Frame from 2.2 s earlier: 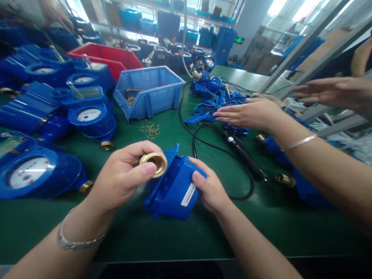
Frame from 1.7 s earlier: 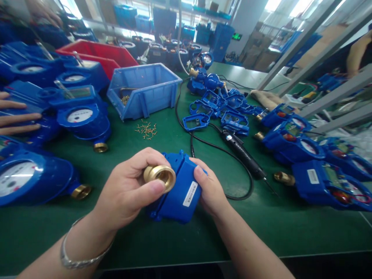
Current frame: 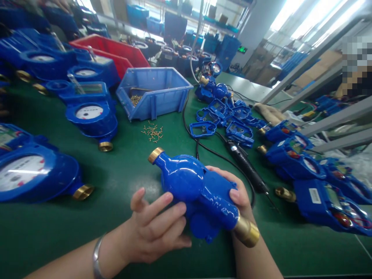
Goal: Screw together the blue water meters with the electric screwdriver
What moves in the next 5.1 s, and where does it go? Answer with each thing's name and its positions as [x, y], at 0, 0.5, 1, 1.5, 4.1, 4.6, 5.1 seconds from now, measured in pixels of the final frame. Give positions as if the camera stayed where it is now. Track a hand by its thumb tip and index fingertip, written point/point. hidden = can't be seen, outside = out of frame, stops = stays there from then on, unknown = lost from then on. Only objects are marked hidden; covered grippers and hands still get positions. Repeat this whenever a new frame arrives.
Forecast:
blue water meter with cover fitted: [201, 195] [210, 213] [172, 215] [141, 220] hidden outside outside
blue water meter with LCD board: [325, 204] [325, 204] [325, 204] [325, 204] [268, 244] [171, 190] [171, 189]
left hand: [183, 233]/[181, 226] [179, 206]/[193, 208] [175, 193]/[172, 179] [168, 229]/[170, 221] [151, 168]/[145, 151] [162, 184]/[155, 151] [164, 181]/[155, 150]

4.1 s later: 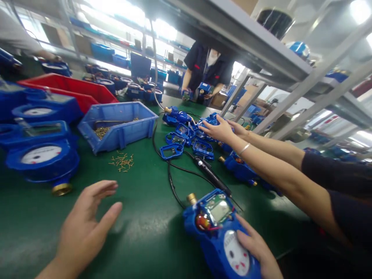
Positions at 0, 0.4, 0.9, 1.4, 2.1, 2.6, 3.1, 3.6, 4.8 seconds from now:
blue water meter with LCD board: [226, 236] [139, 215] [139, 215] [139, 215] [147, 215] [145, 218] stops
blue meter cover with window: [171, 152] [171, 152] [171, 153] [171, 153] [175, 154] [165, 158] [165, 159] [148, 182] [154, 171]
left hand: [119, 200]/[113, 183] [131, 213]/[124, 180] [134, 209]/[124, 180] [131, 209]/[120, 177] [145, 195]/[145, 185] [146, 196]/[148, 183] [138, 181]/[139, 174] [151, 185]/[138, 174] [154, 209]/[158, 169]
right hand: [221, 189]/[215, 179] [155, 207]/[161, 192] unknown

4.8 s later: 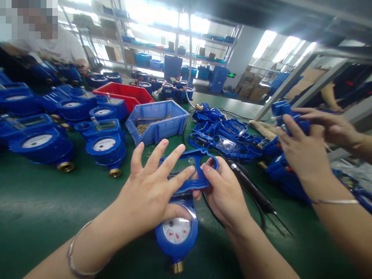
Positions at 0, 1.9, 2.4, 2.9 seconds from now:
right hand: [201, 162]/[205, 166] [204, 161]/[202, 156] [238, 155]/[240, 149] [229, 157]/[239, 147]

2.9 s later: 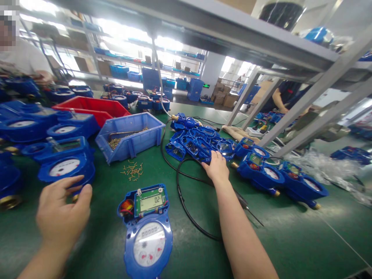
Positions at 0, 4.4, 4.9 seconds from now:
bunch of blue meter covers: [198, 150] hidden [33, 215]
right hand: [204, 161]/[212, 151] [93, 164]/[91, 155] [174, 166]/[176, 163]

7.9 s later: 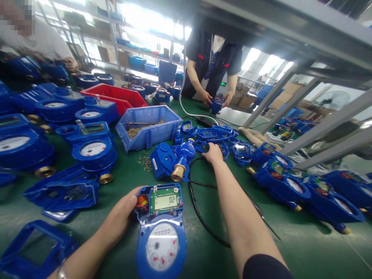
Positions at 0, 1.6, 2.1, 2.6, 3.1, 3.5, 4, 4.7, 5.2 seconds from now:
blue water meter with LCD board: [161, 231] [164, 240] [164, 240] [163, 232] [166, 242] stops
blue meter cover with window: [203, 146] [197, 177] [212, 170] [181, 184] [165, 199] [169, 189] stops
left hand: [140, 193]/[153, 187] [163, 186]/[164, 163] [128, 176]/[138, 171] [148, 189]/[157, 188] [141, 189]/[154, 188] [137, 214]/[140, 215] [148, 217]/[145, 215] [135, 224]/[142, 225] [143, 221]/[143, 227]
right hand: [208, 142]/[210, 141] [212, 167]/[182, 176] [234, 175]/[198, 168] [187, 209]/[186, 173] [169, 220]/[167, 185] [174, 210]/[173, 180] [173, 212]/[172, 181] [174, 208]/[173, 180] [171, 209]/[172, 180]

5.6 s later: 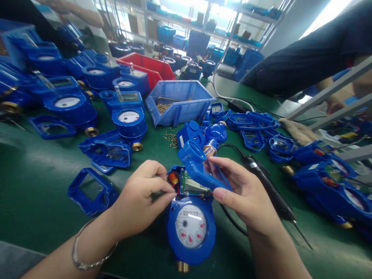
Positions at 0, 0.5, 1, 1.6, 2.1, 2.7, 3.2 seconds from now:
blue meter cover with window: [203, 167] [201, 169] [204, 170] [193, 177] [193, 180] stops
left hand: [173, 188]/[174, 195] [167, 185]/[171, 195] [176, 187]/[178, 165] [180, 180]/[186, 165] [183, 185]/[186, 167] [176, 189]/[185, 165] [187, 185]/[179, 166]
right hand: [209, 189]/[209, 160] [206, 193]/[206, 161] [211, 192]/[208, 161] [195, 196]/[197, 165] [194, 199]/[193, 167] [195, 200]/[190, 170] [195, 199]/[191, 171]

